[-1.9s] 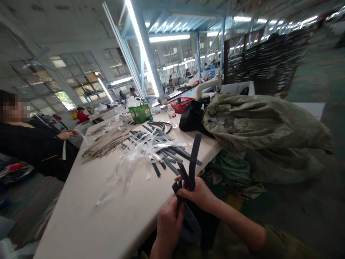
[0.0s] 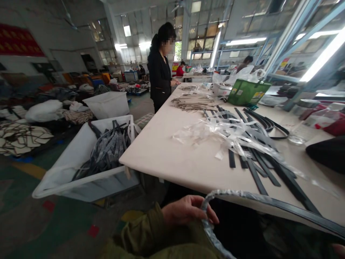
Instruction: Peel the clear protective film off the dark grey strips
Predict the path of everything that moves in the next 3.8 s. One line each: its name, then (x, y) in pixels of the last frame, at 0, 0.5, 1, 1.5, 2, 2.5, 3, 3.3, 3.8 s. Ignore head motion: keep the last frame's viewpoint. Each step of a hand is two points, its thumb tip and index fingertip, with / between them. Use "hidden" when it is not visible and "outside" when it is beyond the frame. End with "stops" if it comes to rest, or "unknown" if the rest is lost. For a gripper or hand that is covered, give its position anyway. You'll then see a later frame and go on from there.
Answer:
bunch of dark grey strips: hidden hidden (271, 223) (256, 223) (283, 215) (271, 185) (288, 208) (278, 217) (269, 202)
dark grey strip in clear film: (211, 197) (97, 127) hidden hidden hidden hidden hidden hidden hidden
clear plastic film sleeve: hidden hidden hidden hidden (243, 166) (248, 191) (248, 176) (251, 172) (256, 178)
left hand: (208, 218)/(213, 215) (98, 133)/(103, 123) unknown

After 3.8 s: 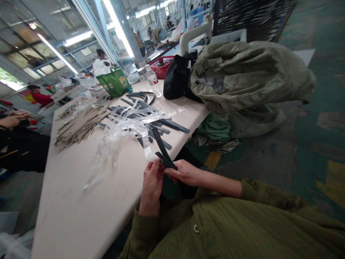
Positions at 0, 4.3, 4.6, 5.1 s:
bunch of dark grey strips: (165, 155) (137, 188) (152, 186) (151, 184)
dark grey strip in clear film: hidden (82, 235) (117, 221) (121, 221)
left hand: (157, 159)/(159, 161) outside/(49, 258) (88, 241)/(96, 240) (111, 229)/(117, 227)
right hand: (162, 170)/(172, 178) (138, 202)/(150, 203) (152, 199)/(166, 198) (154, 199)/(162, 201)

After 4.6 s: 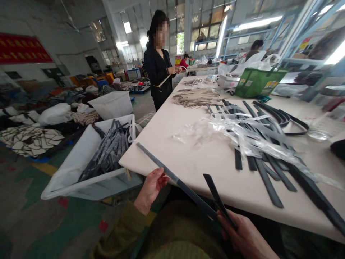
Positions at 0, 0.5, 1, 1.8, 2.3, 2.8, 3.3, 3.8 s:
bunch of dark grey strips: (220, 204) (221, 201) (203, 201) (195, 201) (202, 203) (228, 203) (251, 208) (283, 215)
dark grey strip in clear film: (179, 182) (181, 186) (181, 188) (180, 192) (182, 195) (188, 197) (199, 211) (185, 210)
left hand: (164, 170)/(162, 173) (177, 182)/(175, 184) (183, 193)/(182, 192) (186, 201)/(186, 203) (195, 208)/(197, 210) (197, 208)/(198, 210) (199, 212)/(205, 210) (177, 154)/(177, 150)
right hand: (214, 213)/(221, 230) (215, 215)/(215, 225) (215, 219)/(220, 233) (199, 216)/(204, 229) (204, 216)/(206, 229) (227, 211)/(216, 213) (223, 238)/(217, 234) (260, 228)/(240, 220)

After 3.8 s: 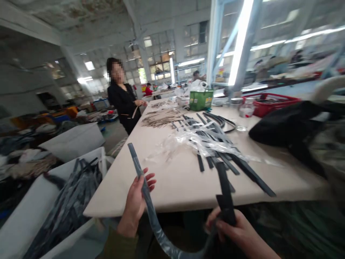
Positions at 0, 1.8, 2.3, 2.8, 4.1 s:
bunch of dark grey strips: (226, 198) hidden hidden hidden (224, 214)
dark grey strip in clear film: (159, 234) (141, 235) (15, 177) hidden hidden
left hand: (145, 176)/(146, 172) (131, 246)/(144, 233) (14, 178)/(24, 172) (118, 177)/(120, 171) (252, 169)/(243, 171)

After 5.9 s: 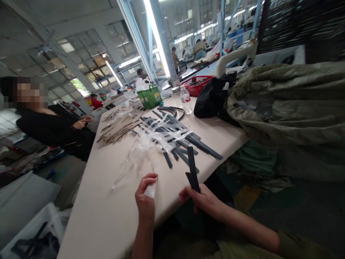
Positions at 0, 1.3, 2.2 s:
bunch of dark grey strips: (193, 175) (169, 170) (180, 162)
clear plastic film sleeve: (150, 191) (164, 206) (165, 187)
left hand: (153, 183)/(155, 183) (162, 201)/(167, 206) (167, 191)/(166, 196)
right hand: (185, 187)/(180, 198) (158, 183)/(163, 191) (170, 179)/(172, 188)

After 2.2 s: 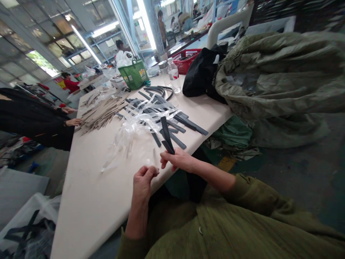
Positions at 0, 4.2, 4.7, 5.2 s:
bunch of dark grey strips: (167, 138) hidden hidden (245, 139)
dark grey strip in clear film: hidden (195, 171) (184, 168) (172, 176)
left hand: (156, 166)/(155, 171) (231, 197)/(231, 193) (168, 157)/(172, 154) (168, 154)/(171, 147)

